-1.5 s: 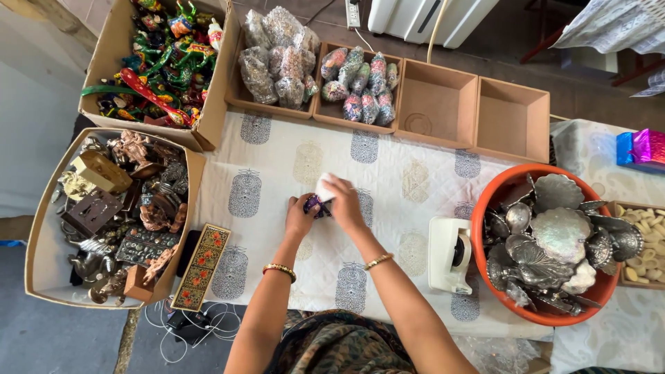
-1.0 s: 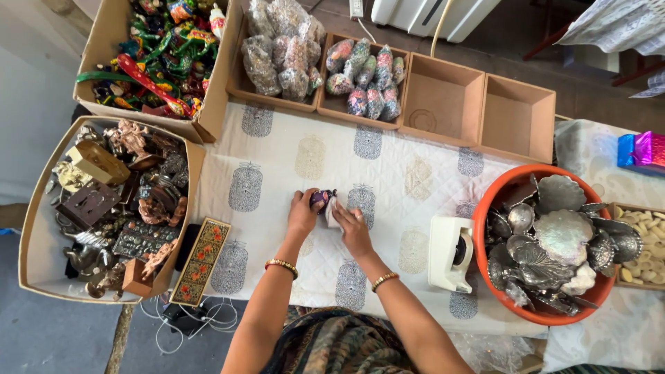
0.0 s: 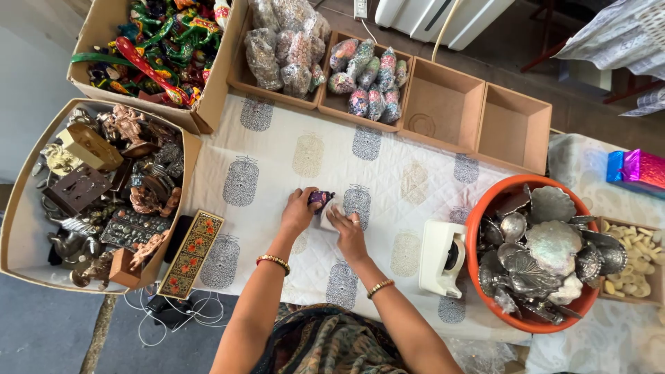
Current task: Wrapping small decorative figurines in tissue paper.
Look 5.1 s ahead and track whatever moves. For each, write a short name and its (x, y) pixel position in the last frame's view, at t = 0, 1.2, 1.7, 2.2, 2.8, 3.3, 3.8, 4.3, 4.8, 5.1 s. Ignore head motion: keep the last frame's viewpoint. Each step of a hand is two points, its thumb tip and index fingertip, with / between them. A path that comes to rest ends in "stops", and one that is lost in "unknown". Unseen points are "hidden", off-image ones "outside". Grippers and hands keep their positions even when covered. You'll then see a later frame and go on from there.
small purple painted figurine: (320, 198) (319, 202) (315, 206) (313, 205) (314, 212) (317, 207) (312, 214) (311, 211) (321, 205) (310, 214)
white wiping cloth: (329, 216) (351, 225) (328, 198) (318, 214) (325, 205) (330, 226) (313, 204) (317, 202) (341, 206) (314, 204)
left hand: (318, 204)/(315, 190) (316, 208)/(318, 191) (316, 213)/(317, 195) (310, 213)/(316, 194) (313, 214)/(316, 195) (315, 213)/(317, 196) (309, 217)/(306, 187) (314, 216)/(306, 188) stops
right hand: (342, 228)/(326, 212) (356, 232)/(353, 216) (336, 197)/(328, 194) (326, 208)/(317, 207) (331, 204)/(322, 200) (331, 230)/(328, 222) (326, 205)/(310, 197) (330, 204)/(314, 194) (343, 208)/(337, 204) (329, 214)/(318, 194)

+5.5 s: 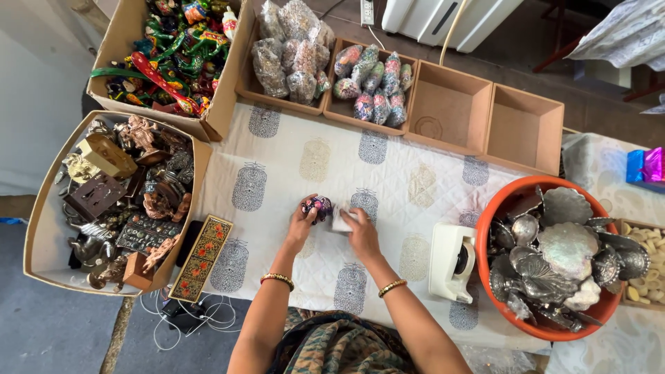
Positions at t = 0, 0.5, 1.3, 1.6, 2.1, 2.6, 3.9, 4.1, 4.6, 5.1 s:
white wiping cloth: (342, 220) (311, 199) (342, 211) (317, 222) (325, 213) (330, 208) (329, 207) (339, 211) (342, 210) (334, 214)
left hand: (316, 206)/(317, 194) (314, 214)/(313, 200) (313, 200)/(314, 196) (305, 197)/(313, 194) (309, 193)/(316, 199) (308, 194)/(315, 197) (311, 193)/(317, 197) (306, 191)/(312, 196) (317, 198)/(318, 204) (324, 202)/(316, 202)
right hand: (353, 227)/(339, 209) (327, 206)/(308, 196) (345, 212)/(344, 205) (320, 223)/(315, 214) (328, 220)/(323, 207) (325, 213)/(327, 205) (325, 212)/(328, 206) (334, 223)/(335, 213) (340, 214)/(342, 206) (337, 217)/(331, 208)

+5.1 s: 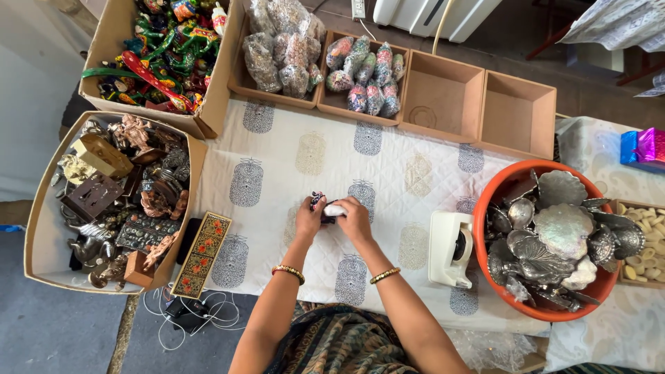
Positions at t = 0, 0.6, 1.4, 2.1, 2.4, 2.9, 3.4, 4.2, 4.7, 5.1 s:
small purple painted figurine: (321, 208) (321, 208) (320, 211) (329, 217) (317, 208) (319, 210) (316, 202) (321, 190) (321, 188) (325, 187)
white wiping cloth: (335, 210) (331, 213) (339, 212) (348, 209) (353, 204) (334, 212) (342, 210) (348, 194) (348, 194) (354, 195)
left hand: (324, 198)/(316, 199) (322, 197)/(319, 202) (317, 197)/(317, 201) (320, 205)/(332, 213) (304, 199)/(318, 204) (308, 199)/(323, 202) (301, 194)/(315, 193) (315, 188)/(321, 187) (318, 186)/(320, 183) (316, 185)/(320, 181)
right hand: (337, 213)/(331, 205) (336, 214)/(331, 205) (337, 213)/(339, 205) (356, 209)/(347, 201) (352, 205)/(351, 192) (339, 215)/(332, 204) (343, 217)/(340, 206) (342, 190)/(346, 189) (333, 195)/(346, 187) (343, 194)/(348, 187)

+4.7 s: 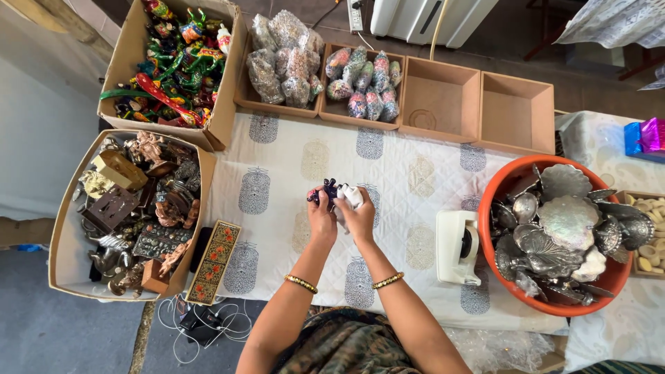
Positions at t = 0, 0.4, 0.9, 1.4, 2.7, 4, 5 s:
small purple painted figurine: (324, 193) (328, 191) (329, 191) (329, 191) (336, 192) (346, 206) (336, 200)
white wiping cloth: (350, 196) (356, 197) (358, 194) (364, 196) (365, 193) (370, 203) (364, 199)
left hand: (321, 191)/(323, 188) (319, 190)/(324, 186) (325, 191)/(326, 188) (322, 190)/(323, 188) (335, 192)/(333, 189) (350, 205)/(349, 200) (326, 193)/(335, 191)
right hand: (335, 198)/(348, 190) (346, 197)/(350, 190) (350, 190)/(353, 187) (350, 200)/(358, 191) (360, 190)/(364, 189) (365, 204)/(362, 197) (358, 206)/(358, 199)

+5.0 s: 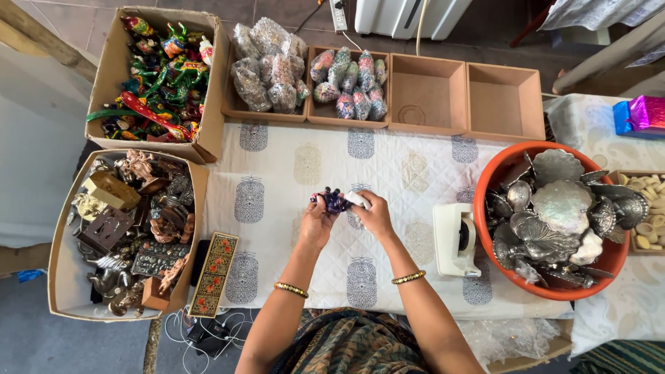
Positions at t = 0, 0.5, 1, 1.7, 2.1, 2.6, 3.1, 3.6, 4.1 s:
small purple painted figurine: (330, 202) (328, 195) (325, 206) (323, 199) (329, 198) (345, 178) (345, 181) (346, 172) (346, 172)
white wiping cloth: (356, 199) (350, 206) (351, 210) (384, 206) (395, 212) stops
left hand: (319, 196)/(327, 193) (314, 194)/(322, 192) (311, 197)/(322, 196) (316, 197)/(314, 194) (341, 200)/(328, 192) (322, 214)/(319, 209) (321, 224)/(320, 216) (318, 220)/(320, 211) (325, 231)/(328, 220)
right hand: (352, 207)/(352, 200) (346, 205)/(350, 202) (345, 208)/(345, 207) (382, 211)/(382, 200) (340, 223)/(344, 194) (343, 186)/(344, 170) (344, 193)/(345, 163) (374, 241)/(375, 216) (455, 303)/(455, 299)

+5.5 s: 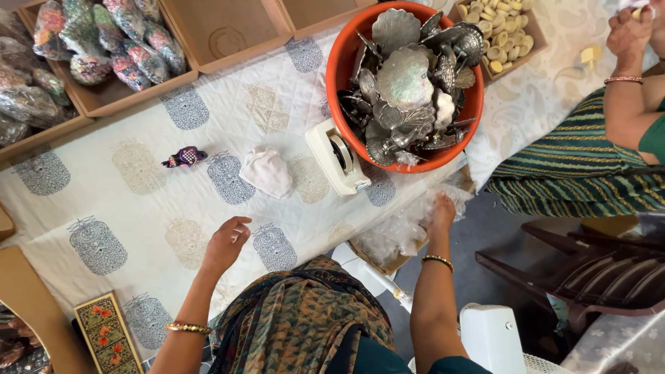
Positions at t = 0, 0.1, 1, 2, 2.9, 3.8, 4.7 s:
translucent wrapping sheet: hidden hidden (420, 220) (360, 228) (346, 218) (244, 210) (198, 216)
left hand: (248, 231)/(249, 221) (252, 231)/(254, 221) (271, 234)/(272, 223) (330, 220)/(334, 215) (282, 204)/(298, 197) (247, 229)/(234, 202) (147, 227)/(146, 218)
right hand: (443, 192)/(440, 192) (442, 195)/(450, 194) (435, 208)/(431, 211) (380, 228)/(389, 217) (406, 230)/(408, 224) (245, 193)/(242, 190) (262, 185)/(257, 179)

